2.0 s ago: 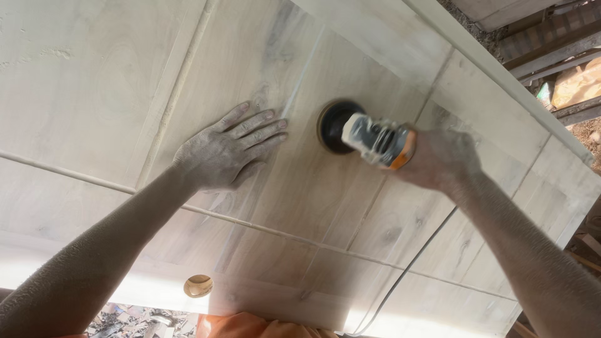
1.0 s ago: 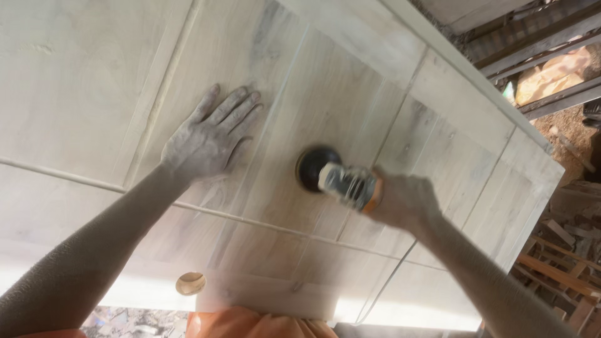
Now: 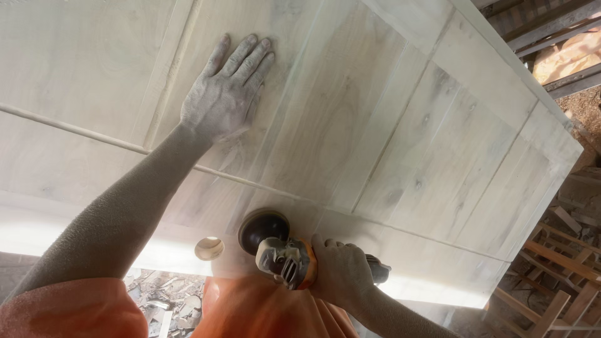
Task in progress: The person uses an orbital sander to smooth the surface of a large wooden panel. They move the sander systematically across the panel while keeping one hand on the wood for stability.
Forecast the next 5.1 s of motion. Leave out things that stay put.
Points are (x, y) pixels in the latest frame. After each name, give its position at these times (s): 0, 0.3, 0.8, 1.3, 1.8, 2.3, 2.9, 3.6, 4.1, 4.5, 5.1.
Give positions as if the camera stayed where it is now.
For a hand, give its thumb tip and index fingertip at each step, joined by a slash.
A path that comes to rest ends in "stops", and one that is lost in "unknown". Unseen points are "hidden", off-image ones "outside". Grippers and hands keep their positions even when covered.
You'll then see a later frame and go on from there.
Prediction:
orange and black corded disc sander: (299, 263) (340, 180) (415, 45) (324, 251) (405, 118) (392, 147) (360, 193) (373, 164) (322, 278) (320, 264) (345, 222)
left hand: (260, 88)/(271, 51) (248, 81)/(256, 40) (248, 74)/(254, 34) (297, 113)/(321, 83) (314, 62)/(322, 27) (309, 56)/(318, 20) (299, 60)/(327, 20) (315, 46)/(321, 3) (375, 187)/(395, 165) (293, 166)/(318, 151) (352, 109)/(374, 92)
right hand: (303, 281)/(322, 243) (349, 204)/(361, 169) (395, 74)/(410, 63) (331, 272)/(348, 234) (396, 140)/(422, 119) (382, 170)/(404, 145) (373, 212)/(381, 184) (374, 189)/(391, 158) (313, 297)/(343, 274) (317, 284)/(342, 264) (346, 241)/(365, 224)

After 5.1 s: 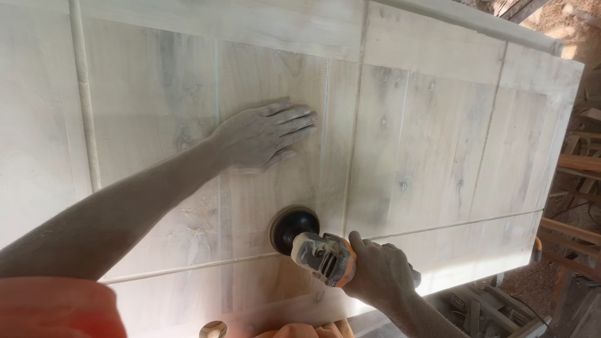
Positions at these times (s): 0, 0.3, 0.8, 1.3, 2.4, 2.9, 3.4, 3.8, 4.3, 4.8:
orange and black corded disc sander: (337, 261) (317, 276) (323, 99) (323, 247) (327, 93) (305, 264) (313, 187) (321, 83) (364, 108) (356, 161)
left hand: (297, 155)/(314, 126) (227, 166)/(251, 135) (181, 169)/(191, 124) (205, 155)/(212, 108) (216, 255)/(233, 221) (183, 207)/(197, 168) (232, 41)/(237, 2) (225, 18)/outside (250, 190)/(263, 153) (141, 192)/(150, 149)
right hand: (343, 283)/(358, 255) (321, 296)/(339, 262) (306, 131)/(343, 107) (320, 267)/(338, 231) (313, 132)/(331, 112) (308, 288)/(330, 252) (326, 208)/(339, 177) (316, 118)/(343, 101) (354, 145)/(374, 127) (349, 187)/(371, 169)

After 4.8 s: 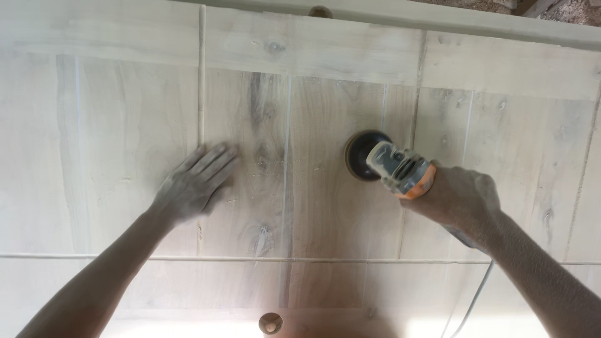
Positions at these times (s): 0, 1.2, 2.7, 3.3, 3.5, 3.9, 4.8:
orange and black corded disc sander: (413, 177) (369, 281) (364, 267) (355, 199) (346, 142) (358, 34) (355, 26)
left hand: (230, 185)/(239, 153) (321, 62)/(322, 27) (326, 126)/(327, 92) (261, 93)/(266, 60) (246, 74)/(243, 42) (221, 55)/(205, 26) (211, 52)/(206, 26)
right hand: (404, 201)/(430, 185) (374, 295)/(396, 281) (362, 278)/(388, 260) (360, 214)/(379, 188) (341, 162)/(366, 134) (350, 76)/(383, 52) (341, 65)/(368, 48)

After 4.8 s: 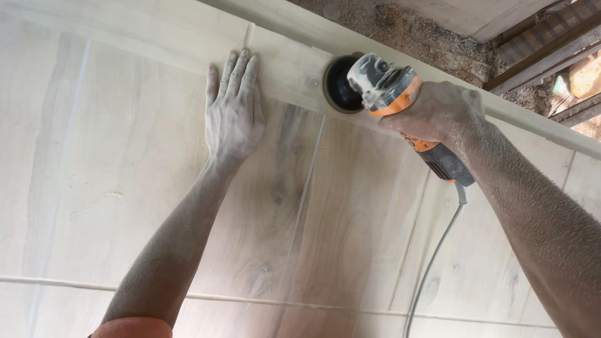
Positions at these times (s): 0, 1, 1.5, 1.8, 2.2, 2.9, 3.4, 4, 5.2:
orange and black corded disc sander: (396, 94) (363, 304) (406, 224) (371, 255) (367, 106) (362, 332) outside (451, 167) (444, 257)
left hand: (252, 86)/(250, 57) (321, 128)/(323, 92) (342, 152)/(348, 119) (277, 140)/(289, 107) (247, 115)/(251, 80) (406, 175)/(414, 143) (384, 245)/(399, 216) outside/(350, 304) (356, 182)/(359, 146)
right hand: (377, 126)/(402, 114) (378, 321)/(389, 292) (401, 250)/(423, 226) (380, 276)/(397, 251) (361, 147)/(382, 131) outside/(391, 323) outside/(413, 333) (435, 199)/(447, 193) (453, 279)/(464, 255)

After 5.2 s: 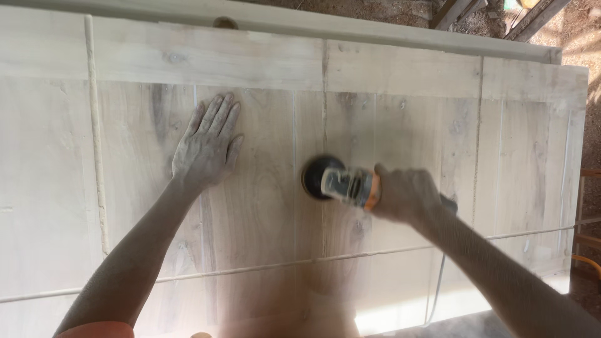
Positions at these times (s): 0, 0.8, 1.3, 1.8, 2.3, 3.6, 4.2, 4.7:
orange and black corded disc sander: (363, 188) (398, 269) (396, 187) (404, 92) (391, 274) (395, 132) (387, 239) (388, 88)
left hand: (241, 137)/(234, 102) (246, 135)/(238, 103) (281, 143)/(272, 114) (280, 145)/(270, 119) (408, 282)/(396, 271) (399, 136)/(395, 148) (399, 256)/(393, 274) (393, 118)/(383, 125)
right hand: (374, 206)/(382, 181) (402, 287)/(414, 261) (396, 206)/(411, 176) (400, 122)/(420, 106) (392, 298)/(408, 263) (396, 162)/(393, 140) (401, 257)/(387, 225) (387, 121)/(387, 92)

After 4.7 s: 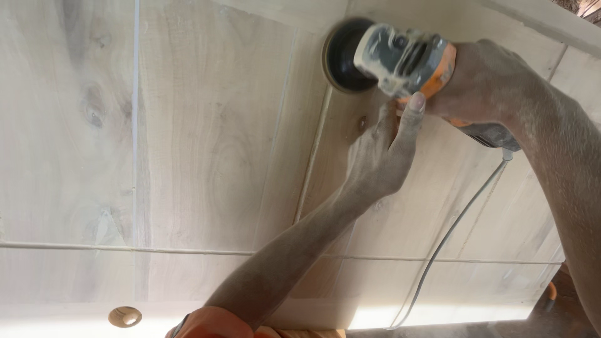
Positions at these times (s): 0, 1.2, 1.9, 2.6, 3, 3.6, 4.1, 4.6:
orange and black corded disc sander: (424, 69) (417, 294) (456, 108) (408, 233) (357, 327) (431, 152) (487, 44) (472, 65)
left hand: (420, 119)/(401, 118) (428, 98)/(434, 49) (292, 254)/(304, 220) (254, 165)/(228, 117) (253, 170)/(230, 125) (254, 168)/(229, 122) (252, 167)/(229, 122) (252, 172)/(229, 128)
right hand: (407, 115)/(420, 73) (408, 312)/(420, 289) (433, 145)/(445, 124) (393, 256)/(403, 216) outside/(360, 315) (416, 179)/(432, 143) (458, 87)/(468, 57) (440, 111)/(447, 84)

